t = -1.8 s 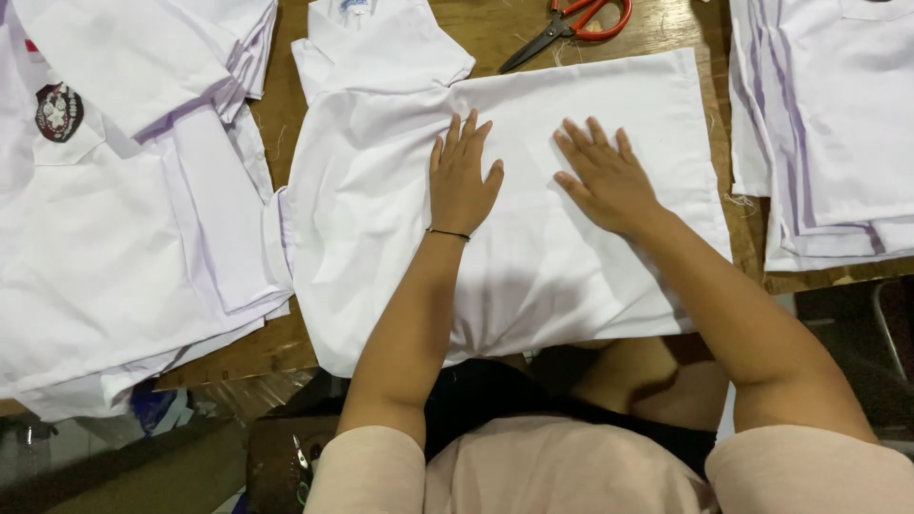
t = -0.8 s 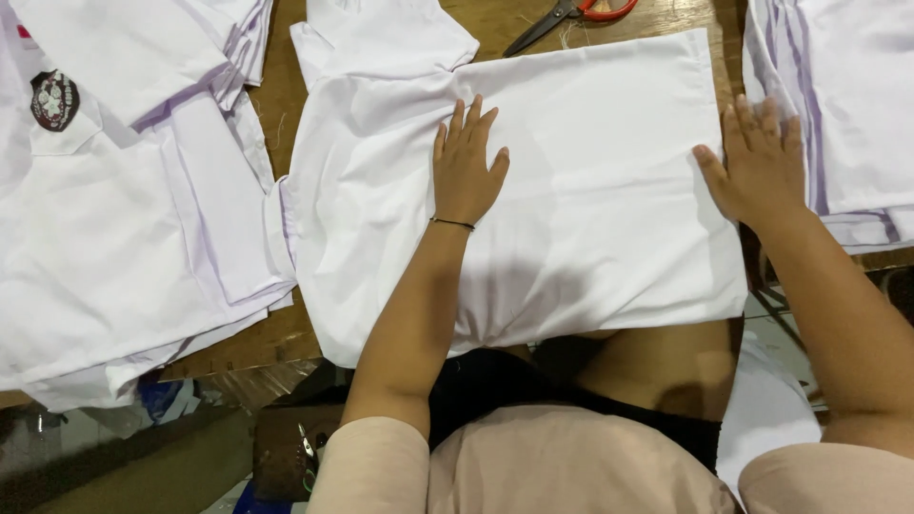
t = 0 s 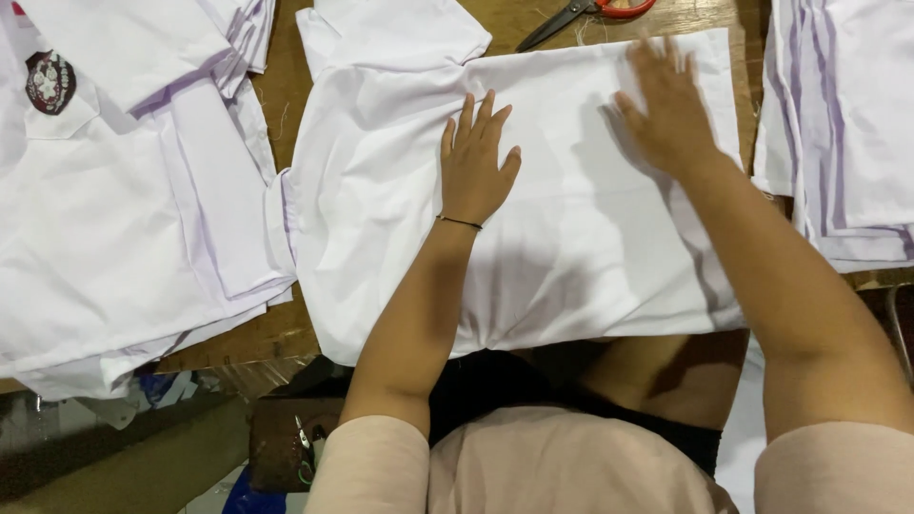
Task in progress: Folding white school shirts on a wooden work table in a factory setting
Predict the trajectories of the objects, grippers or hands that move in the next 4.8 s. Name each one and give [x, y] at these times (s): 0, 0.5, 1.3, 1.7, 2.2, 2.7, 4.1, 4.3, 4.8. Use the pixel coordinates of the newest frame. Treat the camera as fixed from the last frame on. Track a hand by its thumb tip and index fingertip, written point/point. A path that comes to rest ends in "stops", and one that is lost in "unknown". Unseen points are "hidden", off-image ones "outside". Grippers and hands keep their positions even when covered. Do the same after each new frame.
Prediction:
left hand: [511, 149]/[507, 111] [511, 150]/[507, 112] [512, 153]/[508, 115] [536, 169]/[534, 131] [365, 202]/[351, 162] [399, 225]/[394, 188] [368, 230]/[361, 188] [426, 214]/[426, 171] [281, 119]/[240, 86]
right hand: [620, 95]/[629, 46] [623, 70]/[631, 34] [680, 77]/[699, 39] [540, 161]/[548, 115] [545, 158]/[550, 119] [545, 161]/[552, 122] stops

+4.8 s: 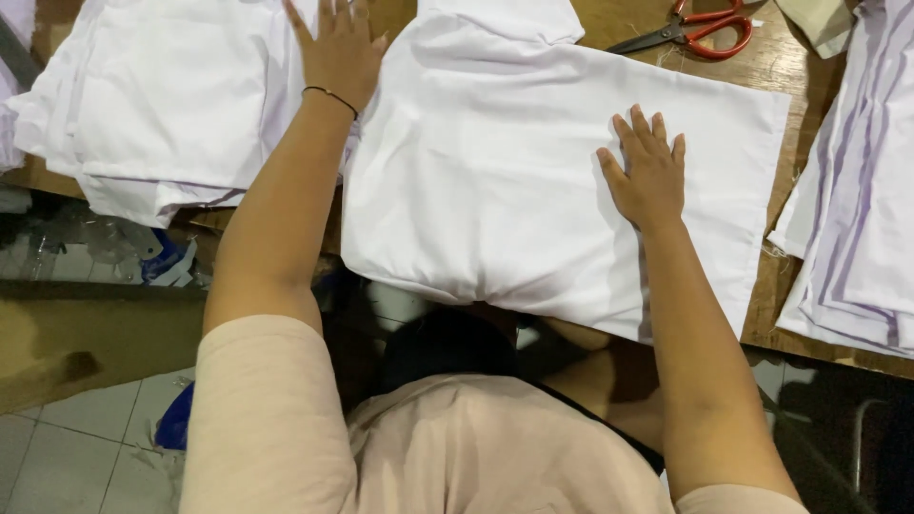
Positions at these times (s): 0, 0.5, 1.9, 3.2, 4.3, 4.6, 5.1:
white school shirt: [557, 180] [557, 180] [572, 189] stops
left hand: [385, 31]/outside [445, 46]/[434, 13] outside/[425, 4] [421, 9]/[424, 10] [425, 19]/[421, 6] [426, 18]/[423, 7] [435, 11]/[423, 5]
right hand: [604, 150]/[616, 120] [607, 151]/[618, 118] [762, 101]/[774, 79] [784, 94]/[789, 86] [781, 104]/[790, 99] [782, 102]/[790, 100] [784, 93]/[788, 98]

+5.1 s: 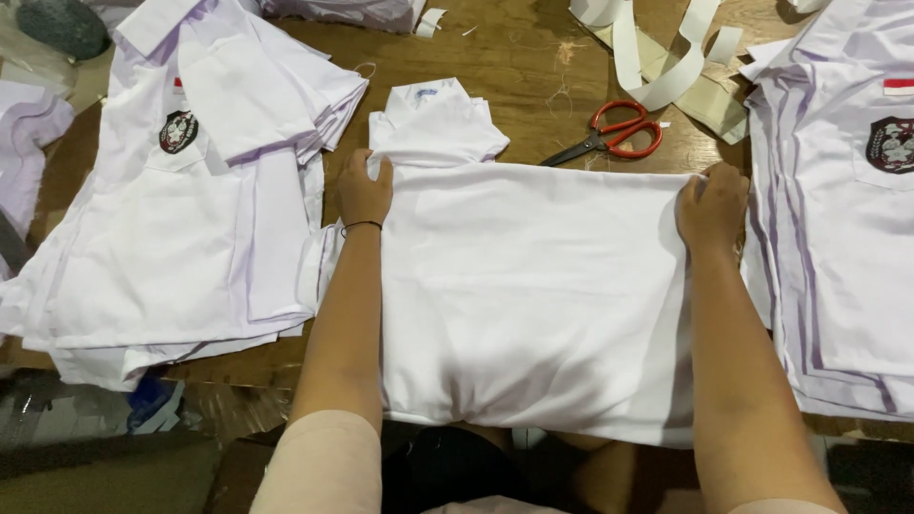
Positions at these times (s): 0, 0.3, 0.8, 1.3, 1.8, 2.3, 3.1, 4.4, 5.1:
white school shirt: [534, 293] [539, 291] [533, 289] [530, 307] stops
left hand: [383, 160]/[374, 155] [384, 158]/[382, 159] [365, 172]/[363, 170] [351, 248]/[350, 241] [356, 260]/[351, 256] [478, 254]/[487, 228] [540, 266]/[534, 230] stops
right hand: [700, 180]/[705, 184] [708, 180]/[708, 178] [731, 200]/[734, 196] [727, 286]/[728, 281] [715, 306]/[713, 303] [588, 273]/[590, 245] [683, 247]/[710, 208] [703, 282]/[734, 252] [710, 304]/[778, 261]

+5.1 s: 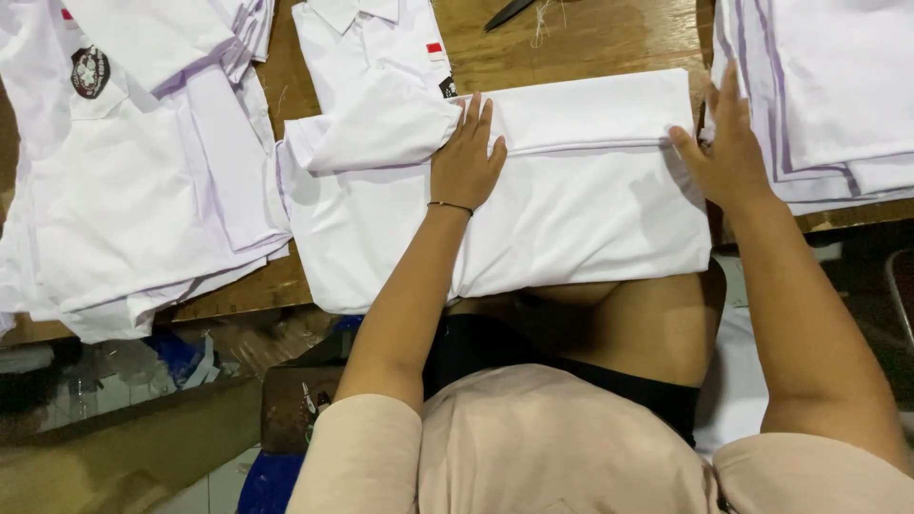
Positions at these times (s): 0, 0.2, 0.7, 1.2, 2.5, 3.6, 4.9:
left hand: [498, 139]/[487, 103] [497, 141]/[486, 104] [457, 156]/[462, 125] [336, 190]/[323, 163] [319, 215]/[315, 198] [294, 119]/[277, 114] [372, 193]/[360, 147]
right hand: [672, 131]/[737, 64] [664, 136]/[717, 86] [554, 168]/[552, 150] [435, 155]/[450, 141] [428, 233]/[425, 186] [367, 317]/[353, 257] [408, 246]/[390, 201]

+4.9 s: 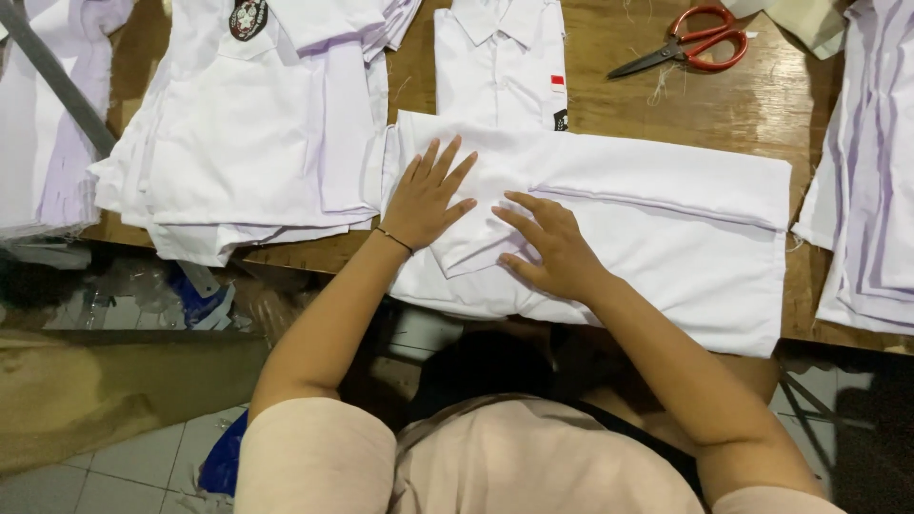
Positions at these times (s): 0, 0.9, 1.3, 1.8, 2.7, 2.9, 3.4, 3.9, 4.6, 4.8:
left hand: [474, 200]/[475, 156] [415, 225]/[452, 209] [431, 210]/[439, 208] [435, 181]/[416, 200] [534, 193]/[526, 158] [537, 189]/[524, 159] [541, 184]/[527, 156] [540, 181]/[525, 153] [534, 183]/[520, 155] [530, 187]/[516, 157]
right hand: [499, 258]/[497, 212] [535, 220]/[509, 209] [530, 217]/[520, 202] [530, 183]/[544, 163] [593, 219]/[592, 190] [644, 229]/[647, 197] [704, 231]/[714, 199] [701, 232]/[713, 198] [702, 230]/[713, 202] [693, 200]/[716, 175]

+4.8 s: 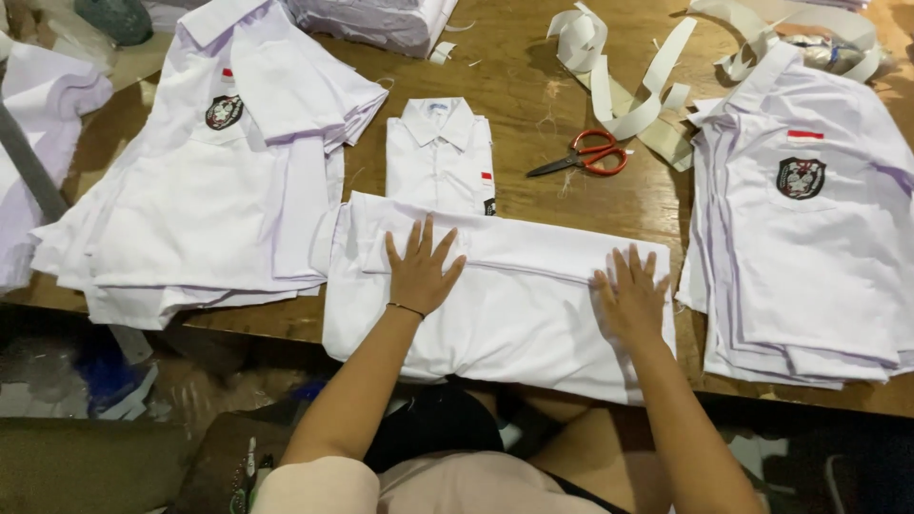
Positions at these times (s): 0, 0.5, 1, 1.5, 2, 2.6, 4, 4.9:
white school shirt: [498, 297] [498, 297] [498, 297] [498, 297] [498, 297] [505, 297] [512, 273] [514, 275]
left hand: [465, 258]/[453, 233] [461, 256]/[461, 234] [439, 243]/[434, 214] [440, 242]/[436, 213] [357, 312]/[374, 301] [363, 367]/[325, 343] [368, 254]/[370, 237] [380, 256]/[376, 232]
right hand: [596, 271]/[614, 252] [470, 254]/[481, 231] [542, 255]/[561, 236] [626, 268]/[644, 248] [637, 339]/[635, 319] [653, 395]/[644, 369] [667, 310]/[684, 341] [665, 318]/[674, 331]

